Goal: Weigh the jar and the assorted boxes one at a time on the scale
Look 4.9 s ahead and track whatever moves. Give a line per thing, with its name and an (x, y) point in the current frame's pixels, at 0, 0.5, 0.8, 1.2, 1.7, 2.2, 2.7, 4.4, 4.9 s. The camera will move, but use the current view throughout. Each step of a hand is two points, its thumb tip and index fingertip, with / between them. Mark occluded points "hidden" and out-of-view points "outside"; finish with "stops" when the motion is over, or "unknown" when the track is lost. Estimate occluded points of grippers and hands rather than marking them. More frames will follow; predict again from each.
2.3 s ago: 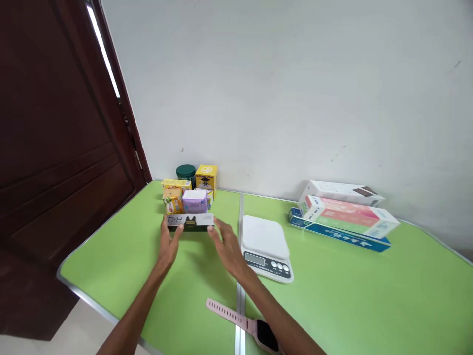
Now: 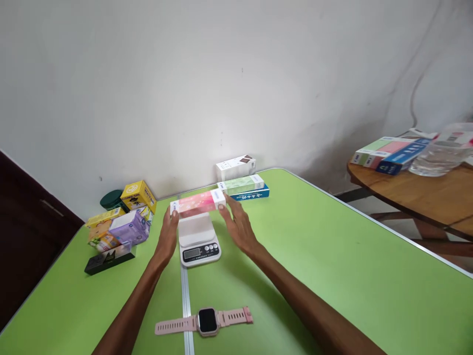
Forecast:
pink toothpaste box: (197, 203) (193, 227) (193, 227) (193, 227) (179, 232) (99, 256) stops
light green toothpaste box: (241, 184) (241, 184) (241, 184) (241, 184) (241, 184) (241, 184) (241, 184) (246, 194) (192, 224)
left hand: (174, 210)/(175, 203) (160, 237)/(163, 229) (149, 238)/(157, 233) (151, 240)/(157, 234) (157, 252)/(149, 235) (79, 267)/(74, 264) (80, 268)/(59, 272) (224, 190)/(216, 188) (169, 226)/(172, 223)
right hand: (221, 204)/(219, 193) (222, 223)/(219, 218) (232, 220)/(226, 221) (231, 220)/(225, 221) (203, 237)/(204, 219) (107, 258)/(118, 241) (112, 270)/(121, 244) (270, 200)/(264, 200) (212, 225)/(211, 215)

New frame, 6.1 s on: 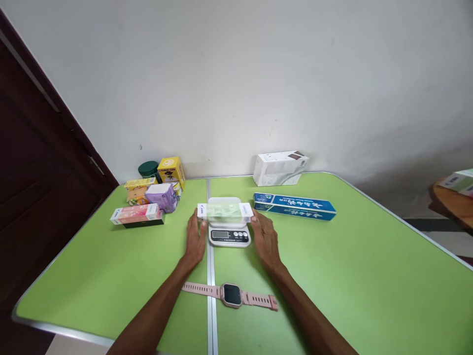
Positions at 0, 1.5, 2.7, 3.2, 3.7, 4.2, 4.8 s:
light green toothpaste box: (225, 211) (132, 211) stops
blue toothpaste box: (294, 206) (294, 206) (233, 199) (225, 209) (225, 210) (184, 203) (132, 200)
left hand: (204, 221)/(198, 209) (182, 203)/(169, 189) (210, 197)/(198, 193) (189, 209)/(188, 206) (198, 219)/(192, 207) (154, 211)/(148, 203) (108, 203)/(104, 203)
right hand: (255, 219)/(249, 210) (280, 208)/(289, 196) (268, 209)/(270, 195) (270, 211)/(268, 208) (260, 216)/(260, 206) (212, 215)/(217, 198) (145, 207)/(158, 193)

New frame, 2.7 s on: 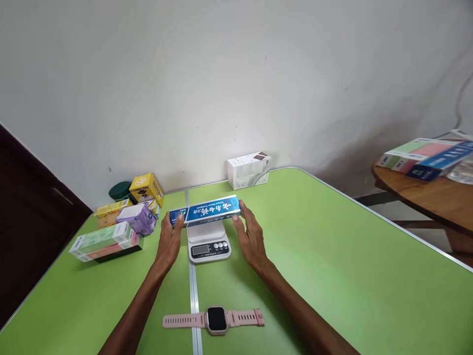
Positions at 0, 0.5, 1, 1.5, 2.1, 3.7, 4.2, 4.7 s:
blue toothpaste box: (205, 211) (201, 222) (200, 223) (153, 226) (98, 231) (94, 233) stops
white box with brown squares: (248, 171) (248, 171) (248, 171) (248, 171) (248, 171) (258, 178) (248, 196) (201, 216)
left hand: (180, 214)/(171, 210) (163, 229)/(164, 225) (171, 239)/(167, 226) (118, 243)/(115, 232) (69, 241)/(66, 241) (252, 188)/(238, 177) (232, 210)/(221, 189) (188, 228)/(181, 207)
right hand: (236, 217)/(238, 201) (241, 217)/(241, 213) (231, 225)/(232, 213) (181, 234)/(187, 214) (110, 239)/(128, 218) (286, 176)/(276, 186) (275, 212)/(266, 206) (230, 222)/(225, 212)

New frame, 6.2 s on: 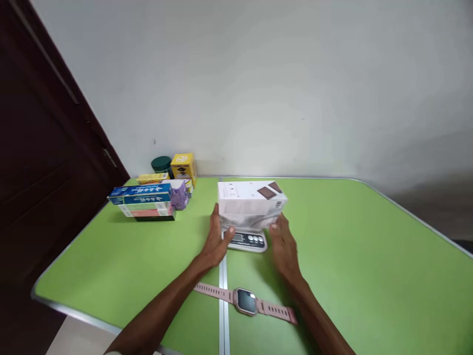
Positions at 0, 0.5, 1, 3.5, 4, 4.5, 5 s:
white box with brown squares: (251, 205) (179, 206) (122, 230) (127, 228) (126, 226) (108, 230) (108, 231)
left hand: (226, 225)/(212, 203) (164, 237)/(150, 216) (119, 242)/(108, 237) (121, 198)/(118, 198) (98, 210)/(101, 210) (103, 191)/(97, 189) (130, 184)/(122, 194)
right hand: (264, 219)/(263, 204) (200, 236)/(206, 205) (133, 250)/(147, 223) unknown

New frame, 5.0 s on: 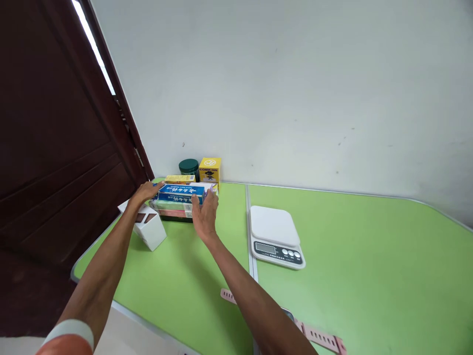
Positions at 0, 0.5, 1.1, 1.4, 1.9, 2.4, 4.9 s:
slim black box: (176, 219) (176, 219) (176, 219) (176, 219) (176, 219) (176, 219) (187, 223)
pink toothpaste box: (173, 213) (173, 213) (173, 213) (173, 213) (173, 213) (173, 213) (182, 217)
blue toothpaste box: (179, 193) (191, 186) (278, 221) (276, 222) (278, 222) (341, 212) (345, 200)
left hand: (166, 182)/(156, 191) (171, 171)/(162, 182) (251, 209)/(245, 214) (233, 208)/(234, 211) (236, 218)/(233, 209) unknown
right hand: (194, 194)/(203, 188) (225, 193)/(225, 183) (326, 234)/(318, 225) (343, 236)/(326, 235) (335, 240)/(321, 230) (391, 229)/(388, 222) (193, 221)/(197, 211)

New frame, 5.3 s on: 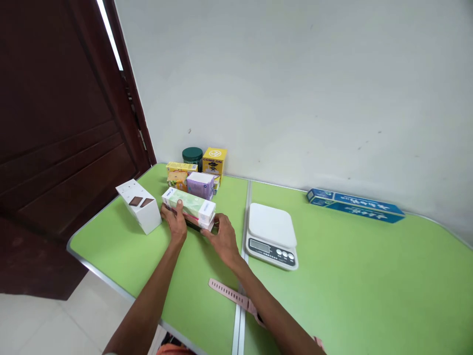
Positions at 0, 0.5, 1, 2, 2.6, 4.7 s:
slim black box: (192, 226) (197, 236) (188, 231) (188, 231) (188, 231) hidden
pink toothpaste box: (190, 218) (194, 228) (190, 217) stops
light green toothpaste box: (188, 204) (194, 213) (247, 211) (274, 223) (274, 223) (353, 189)
left hand: (176, 201)/(166, 202) (179, 210)/(168, 204) (224, 219)/(210, 199) (242, 228)/(233, 215) (242, 227)/(233, 214) (351, 193)/(334, 184)
right hand: (204, 229)/(210, 221) (210, 228)/(219, 209) (272, 233)/(281, 213) (328, 240)/(323, 241) (301, 234)/(314, 218) (360, 198)/(352, 184)

